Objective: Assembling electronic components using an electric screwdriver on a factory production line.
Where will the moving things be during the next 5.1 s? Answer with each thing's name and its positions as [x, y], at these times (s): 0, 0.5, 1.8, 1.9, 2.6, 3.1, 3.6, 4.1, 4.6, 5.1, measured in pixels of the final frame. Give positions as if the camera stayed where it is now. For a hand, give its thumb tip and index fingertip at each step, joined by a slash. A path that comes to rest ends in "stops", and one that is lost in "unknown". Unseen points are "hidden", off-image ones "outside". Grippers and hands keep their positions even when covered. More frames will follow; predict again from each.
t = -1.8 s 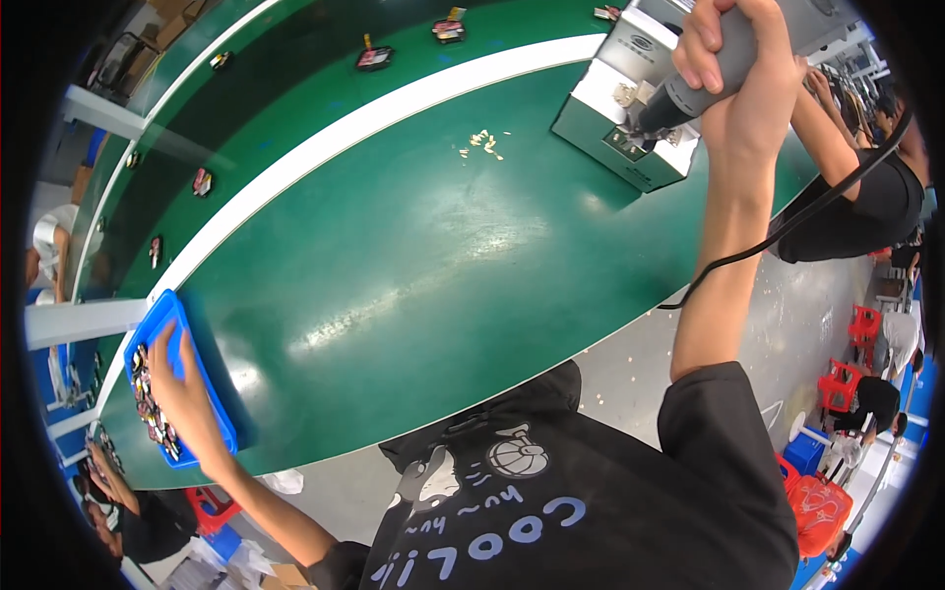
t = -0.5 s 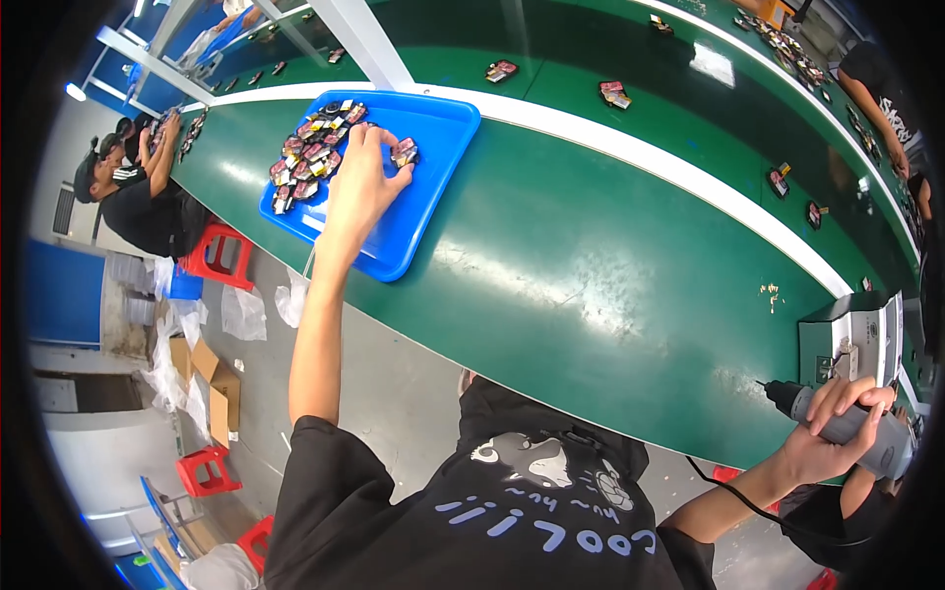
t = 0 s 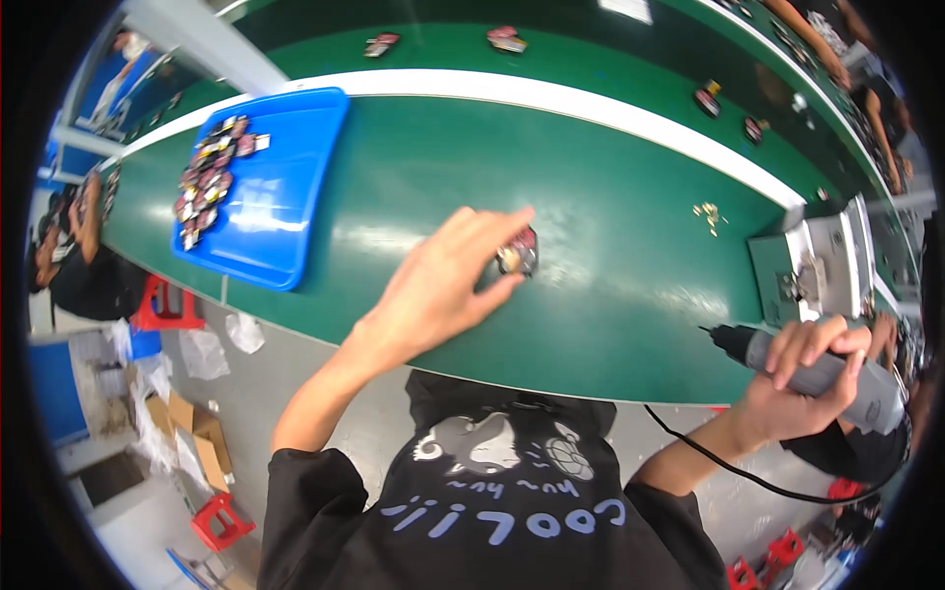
gray electric screwdriver: [812, 370] [802, 386] [772, 324] [772, 324] [786, 313] [890, 337] [891, 299] [853, 345] [795, 323] [764, 288]
small black and pink electronic module: [518, 252] [612, 296] [625, 293] [625, 293] [631, 289] [700, 186] [738, 122] stops
small black and pink electronic module: [506, 40] [506, 40] [506, 40] [506, 40] [506, 40] [506, 40] [604, 61] [601, 236] [609, 282] [605, 283]
left hand: [507, 275]/[531, 216] [567, 304]/[592, 288] [593, 318]/[612, 303] [593, 318]/[612, 304] [597, 321]/[602, 304] [649, 187]/[674, 180] [610, 71]/[601, 46] [580, 252]/[606, 225] [582, 301]/[609, 281] [581, 300]/[602, 291]
right hand: [860, 362]/[839, 346] [850, 386]/[827, 361] [803, 303]/[769, 291] [802, 302]/[768, 291] [758, 269]/[746, 282] [915, 330]/[903, 305] [900, 263]/[887, 269] [882, 327]/[859, 310] [840, 309]/[807, 295] [804, 269]/[761, 255]

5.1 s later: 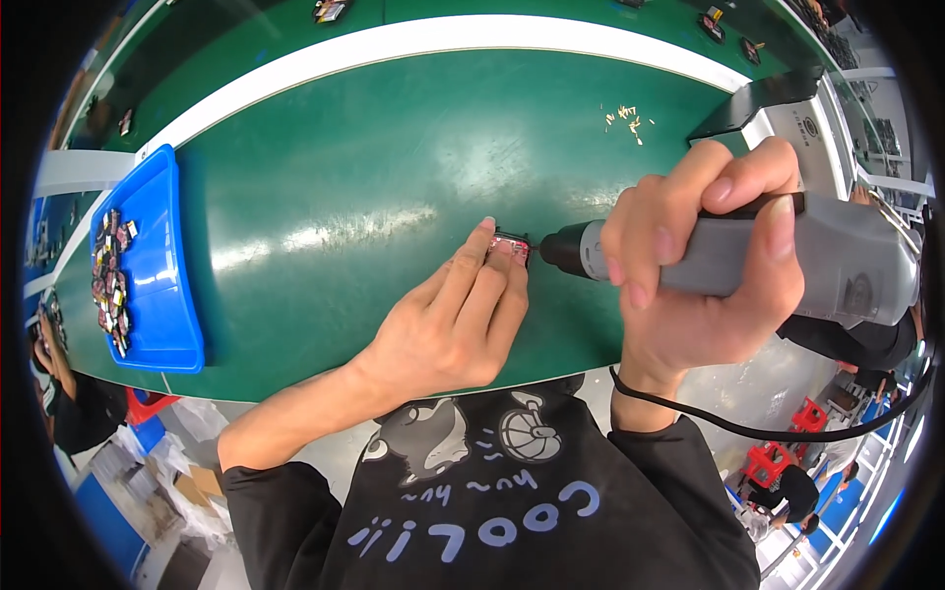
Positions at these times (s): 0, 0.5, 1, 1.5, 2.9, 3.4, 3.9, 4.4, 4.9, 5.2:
gray electric screwdriver: [738, 254] [733, 263] [746, 264] [763, 232] [798, 342] [891, 309] [869, 200] [781, 342] [662, 308] [643, 297]
small black and pink electronic module: [509, 251] [511, 254] [504, 258] [497, 256] [499, 259] [635, 10] stops
small black and pink electronic module: [331, 9] [331, 9] [331, 9] [331, 9] [331, 9] [411, 57] [478, 109] [464, 279] [429, 278] [428, 275]
left hand: [487, 277]/[508, 261] [491, 285]/[501, 264] [485, 298]/[499, 273] [483, 302]/[489, 277] [474, 296]/[495, 274] outside [449, 121]/[451, 97] [432, 304]/[448, 271] [437, 299]/[455, 274] [439, 294]/[445, 275]
right hand: [804, 215]/[728, 198] [784, 226]/[712, 206] [701, 233]/[679, 225] [715, 201]/[675, 180] [857, 358]/[840, 324] [927, 324]/[918, 296] unknown

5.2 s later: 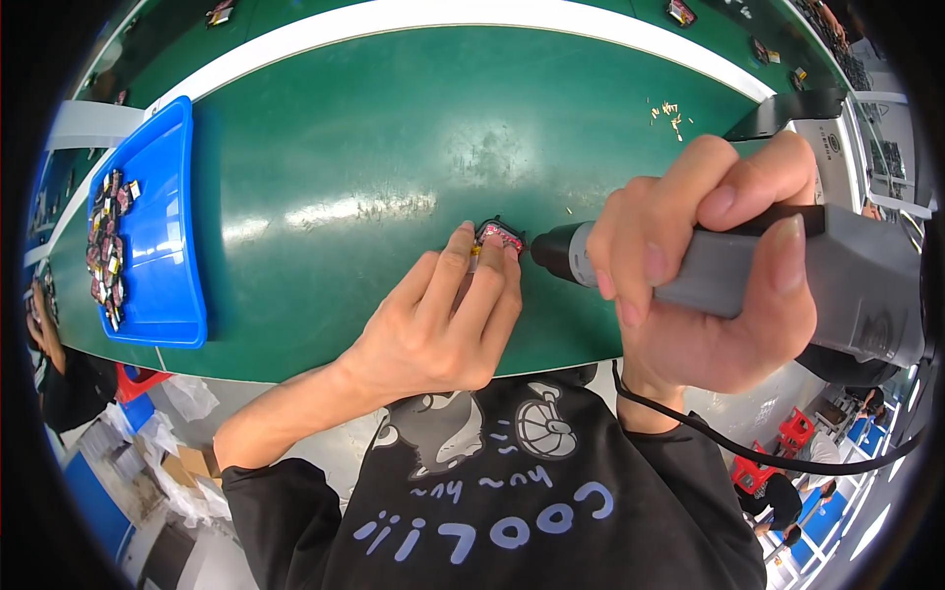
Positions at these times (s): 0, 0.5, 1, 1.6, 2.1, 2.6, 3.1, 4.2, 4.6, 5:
gray electric screwdriver: [738, 268] [739, 282] [710, 318] [911, 268] [891, 207] [906, 242] [878, 290] [809, 391] [803, 369] [795, 336]
small black and pink electronic module: [498, 242] [500, 243] [499, 241] outside [762, 55] stops
small black and pink electronic module: hidden hidden hidden hidden hidden hidden [121, 281] [538, 254] [562, 248] [561, 249]
left hand: [478, 270]/[488, 251] [483, 273]/[490, 255] [481, 283]/[483, 268] [490, 6]/outside [153, 281]/[131, 275] [121, 259]/[99, 255] [123, 277]/[112, 258] [505, 286]/[541, 249] [534, 281]/[563, 259] [545, 274]/[569, 258]
right hand: [818, 242]/[733, 206] [810, 250]/[725, 219] [683, 284]/[659, 256] unknown

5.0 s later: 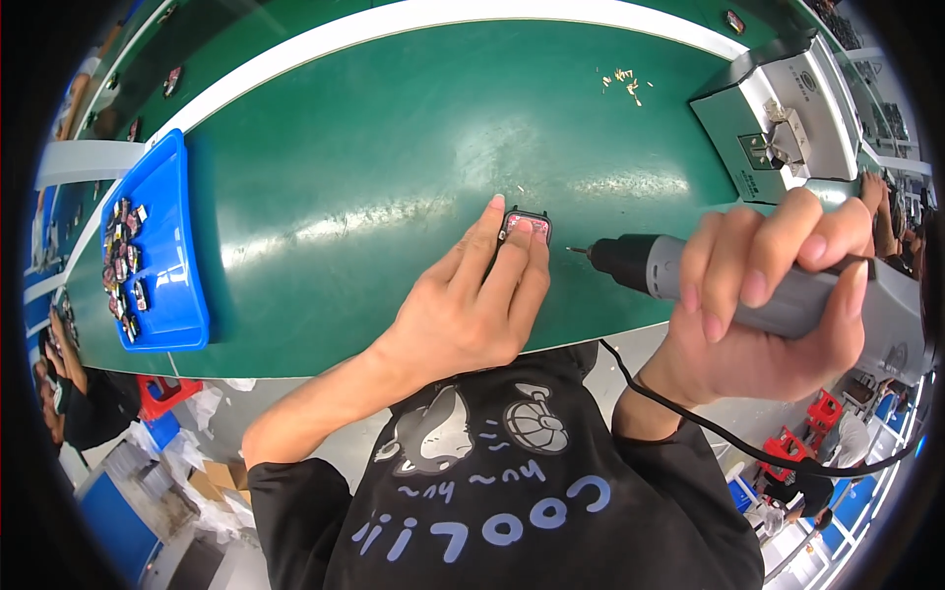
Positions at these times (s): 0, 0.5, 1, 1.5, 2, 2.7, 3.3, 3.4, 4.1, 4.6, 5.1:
gray electric screwdriver: [768, 288] [759, 249] [738, 235] [725, 228] [913, 225] [873, 153] [842, 143] [843, 191] [826, 326] [808, 299] [758, 256]
small black and pink electronic module: [526, 230] [527, 234] [531, 233] [522, 231] [553, 76] outside stops
small black and pink electronic module: hidden hidden hidden hidden hidden hidden [126, 308] [171, 268] [502, 231] [505, 224] [515, 238]
left hand: [510, 256]/[530, 238] [510, 265]/[530, 243] [513, 262]/[529, 243] [517, 258]/[517, 254] [527, 94]/[551, 72] [146, 281]/[132, 274] [132, 298]/[122, 292] [168, 280]/[157, 262] [475, 269]/[509, 224] [484, 255]/[505, 232] [494, 266]/[508, 247]
right hand: [860, 285]/[818, 258] [817, 210]/[764, 198] [795, 189]/[739, 190] [748, 187]/[707, 188] unknown

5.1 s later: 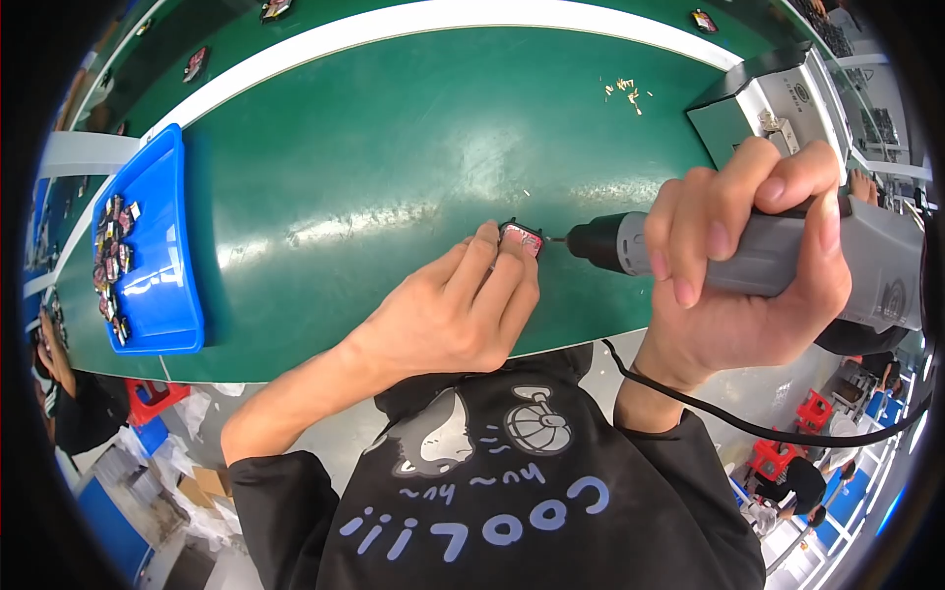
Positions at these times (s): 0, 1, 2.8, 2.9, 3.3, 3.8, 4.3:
gray electric screwdriver: [760, 254] [728, 233] [752, 256] [757, 264] [835, 322] [918, 237] [883, 144]
small black and pink electronic module: [518, 240] [519, 241] [521, 242] [522, 243] [516, 248] [603, 88] outside
small black and pink electronic module: outside outside outside outside outside outside [587, 35]
left hand: [497, 269]/[512, 249] [500, 275]/[511, 253] [506, 289]/[508, 264] [507, 294]/[509, 267] [476, 281]/[495, 259] outside [538, 58]/[583, 13]
right hand: [840, 216]/[783, 198] [793, 165]/[724, 160] [685, 180]/[679, 192] [673, 198]/[677, 206] [820, 303]/[794, 263] unknown

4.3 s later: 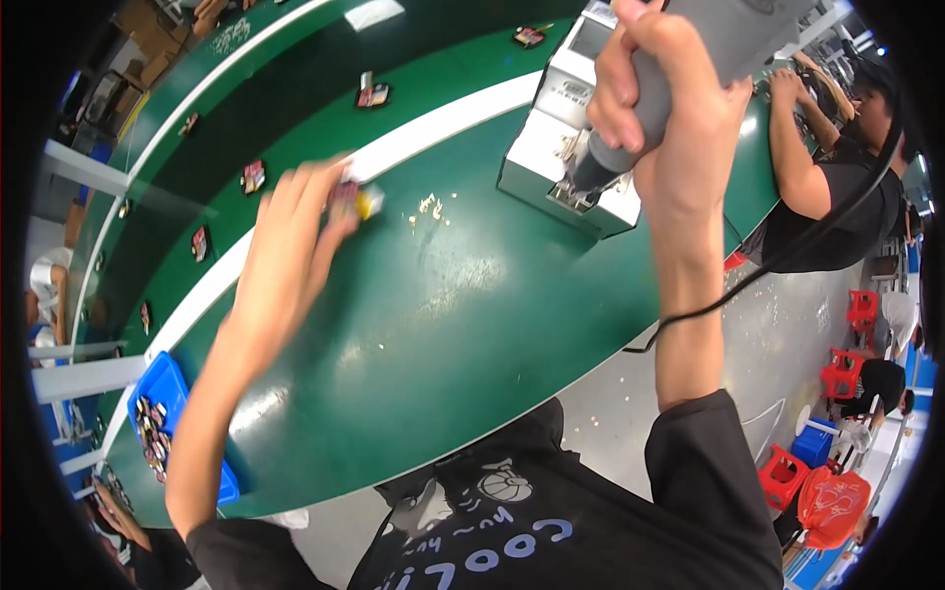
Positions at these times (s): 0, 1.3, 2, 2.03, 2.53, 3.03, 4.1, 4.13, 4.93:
gray electric screwdriver: [679, 66] [374, 445] [407, 430] [410, 430] [404, 408] [381, 370] [687, 83] [685, 86] [349, 419]
small black and pink electronic module: [354, 199] [382, 392] [386, 381] [386, 380] [388, 376] [387, 379] [421, 97] stops
small black and pink electronic module: [254, 176] [254, 176] [254, 176] [254, 176] [254, 176] [254, 176] [354, 164] [349, 189] [382, 375]
left hand: [344, 230]/[354, 170] [381, 415]/[375, 411] [388, 398]/[382, 401] [390, 397]/[383, 402] [393, 399]/[385, 393] [392, 405]/[383, 399] [352, 184]/[343, 147] [356, 214]/[345, 174] [357, 417]/[348, 403]
right hand: [645, 17]/[637, 60] [367, 420]/[350, 406] [411, 396]/[378, 391] [416, 396]/[382, 391] [384, 368]/[372, 363] [329, 349]/[358, 347] [660, 14]/[652, 48] [663, 18]/[651, 56] [325, 377]/[319, 378]

